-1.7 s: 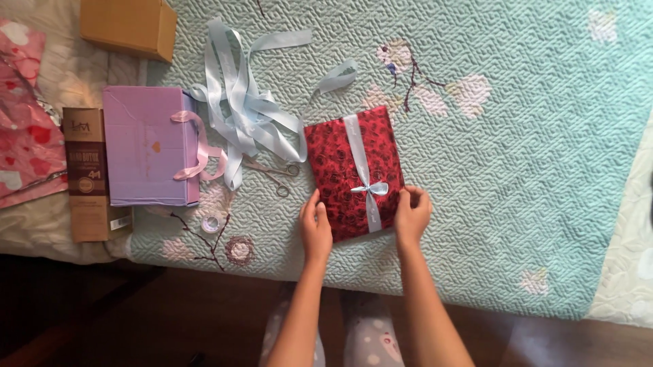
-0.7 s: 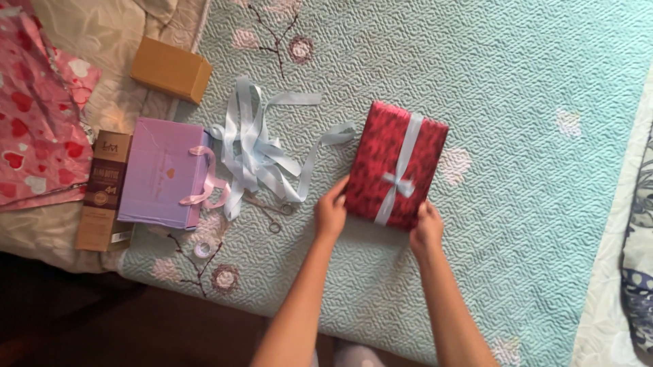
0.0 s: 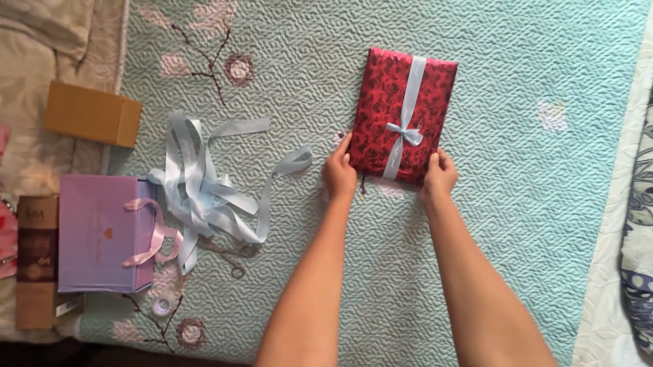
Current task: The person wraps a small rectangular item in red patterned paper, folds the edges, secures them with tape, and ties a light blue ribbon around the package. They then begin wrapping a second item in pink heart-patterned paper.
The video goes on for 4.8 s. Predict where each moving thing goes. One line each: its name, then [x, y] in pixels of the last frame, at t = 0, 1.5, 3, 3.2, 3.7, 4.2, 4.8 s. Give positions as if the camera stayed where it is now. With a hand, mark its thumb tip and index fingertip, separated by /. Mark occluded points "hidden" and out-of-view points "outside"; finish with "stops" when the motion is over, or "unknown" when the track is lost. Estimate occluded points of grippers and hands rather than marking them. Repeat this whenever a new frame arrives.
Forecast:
red wrapped gift with blue ribbon: [404, 116] [405, 140] stops
purple gift box with pink handles: [105, 233] [105, 233] outside [285, 360] [321, 307] [321, 314] [322, 291]
left hand: [345, 158]/[348, 136] [204, 289]/[180, 264] outside/[217, 323] outside/[264, 327] [314, 304]/[288, 295] [309, 294]/[287, 281] [61, 334]/[17, 326]
right hand: [435, 153]/[435, 146] [313, 237]/[312, 224] outside/[289, 334] [350, 328]/[361, 306] [389, 281]/[391, 269] [388, 286]/[390, 271] [394, 286]/[393, 274]

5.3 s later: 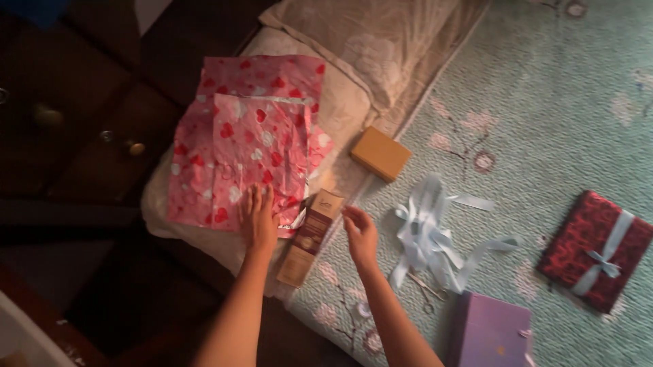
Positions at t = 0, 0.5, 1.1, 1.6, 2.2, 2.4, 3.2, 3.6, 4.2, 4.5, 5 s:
purple gift box with pink handles: [494, 332] [494, 332] [494, 332] [494, 332] [494, 332] [494, 332] [494, 332] [494, 332] [496, 357] outside outside
creased pink heart foil wrapping sheet: [257, 158] [267, 168] [272, 195] [238, 182] [242, 190] [235, 182] [229, 163] stops
pink heart foil wrapping sheet: [260, 77] [260, 77] [260, 77] [260, 77] [382, 127] [426, 165] [513, 295] [439, 327] [419, 333] [445, 345] outside
left hand: [278, 213]/[269, 184] [261, 227]/[266, 219] [227, 229]/[237, 229] [184, 231]/[193, 222] [190, 239]/[202, 230] [191, 240]/[205, 229] [387, 325]/[378, 288] [344, 295]/[344, 291] [349, 305]/[339, 298] [371, 323]/[363, 307] [456, 334]/[451, 316]
right hand: [346, 219]/[347, 209] [313, 191]/[317, 185] [312, 204]/[318, 192] [320, 195]/[322, 192] [450, 156]/[458, 154] [481, 209]/[485, 211] outside/[429, 349] [396, 360]/[403, 338] [479, 364]/outside outside outside

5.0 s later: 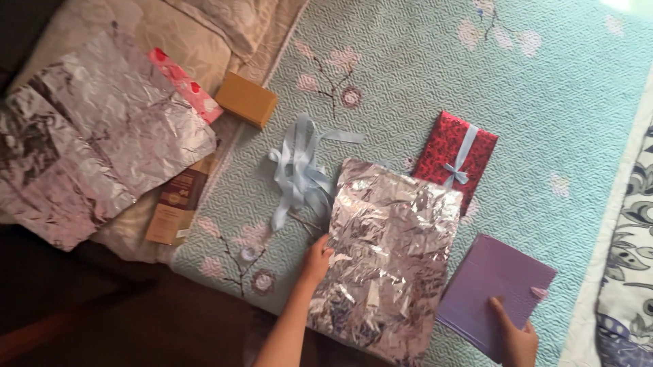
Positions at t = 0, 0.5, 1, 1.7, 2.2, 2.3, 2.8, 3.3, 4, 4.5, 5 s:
purple gift box with pink handles: [496, 296] [519, 287] [392, 274] [395, 260] [400, 258] [399, 259] [417, 253] [420, 254] hidden hidden hidden
pink heart foil wrapping sheet: [388, 260] [391, 244] [386, 226] [374, 237] [378, 237] [381, 237] [426, 235] [428, 247] [435, 232] [430, 227] [418, 237]
left hand: [331, 250]/[328, 235] [358, 215]/[364, 213] [341, 269]/[339, 236] [342, 293]/[324, 252] [316, 244]/[304, 237] [319, 242]/[311, 238] [404, 280]/[399, 276] [418, 291]/[404, 272] [388, 258]/[395, 255] [398, 253]/[362, 222] [395, 253]/[363, 222]
right hand: [494, 304]/[500, 304] [494, 295]/[501, 291] [400, 279]/[399, 284] [406, 263]/[419, 277] [409, 263]/[417, 276] [408, 263]/[419, 275] [410, 266]/[408, 275] [454, 290]/[475, 299] [397, 272]/[412, 251] [382, 273]/[401, 251] [400, 333]/[411, 328]

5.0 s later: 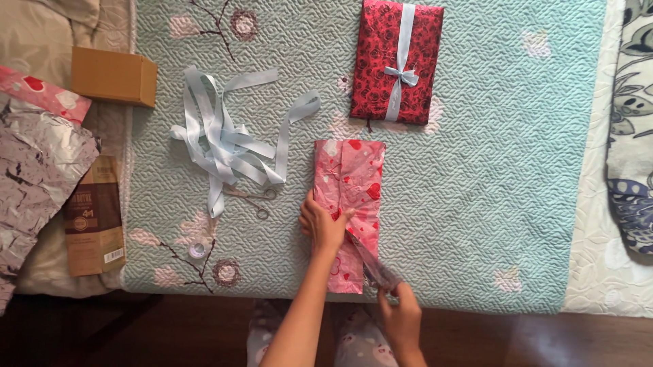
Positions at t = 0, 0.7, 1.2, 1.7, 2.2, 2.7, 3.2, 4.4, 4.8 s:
pink heart foil wrapping sheet: [349, 212] [350, 225] [321, 215] [317, 216] [307, 241] [307, 233] [304, 236] [312, 240] [314, 240]
left hand: [352, 213]/[308, 191] [357, 223]/[323, 188] [328, 205]/[336, 171] [336, 254]/[323, 222] [336, 249]/[313, 216] [338, 246]/[312, 222] [323, 248]/[313, 235] [309, 237]/[313, 209] [307, 233]/[310, 213]
right hand: [378, 291]/[387, 283] [395, 225]/[402, 215] [360, 202]/[357, 178] [360, 204]/[358, 182] [351, 220]/[343, 202] [311, 201]/[314, 195] [319, 214]/[320, 217] [340, 230]/[339, 223] [338, 223]/[340, 217]

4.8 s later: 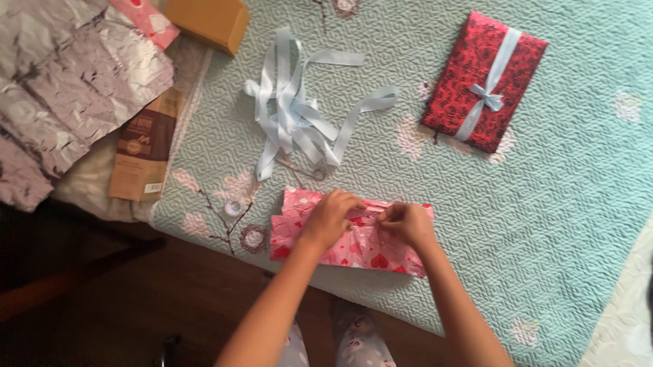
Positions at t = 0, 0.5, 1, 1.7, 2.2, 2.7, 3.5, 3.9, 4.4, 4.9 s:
small roll of clear tape: [234, 208] [239, 198] [244, 188] [278, 180] [384, 230] [400, 256] [399, 251] [398, 243] [375, 238] [361, 237]
left hand: [349, 226]/[361, 207] [355, 217]/[360, 205] [353, 212]/[356, 206] [356, 217]/[361, 201] [351, 221]/[359, 214] [354, 233]/[360, 215] [349, 232]/[350, 221] [357, 226]/[354, 217] stops
right hand: [380, 224]/[383, 219] [257, 195]/[237, 179] [242, 193]/[238, 187] [270, 193]/[269, 187] [388, 240]/[393, 233] [395, 272]/[392, 261] [400, 267]/[392, 253] [401, 260]/[398, 254] [374, 247]/[372, 240] [374, 236]/[373, 229]

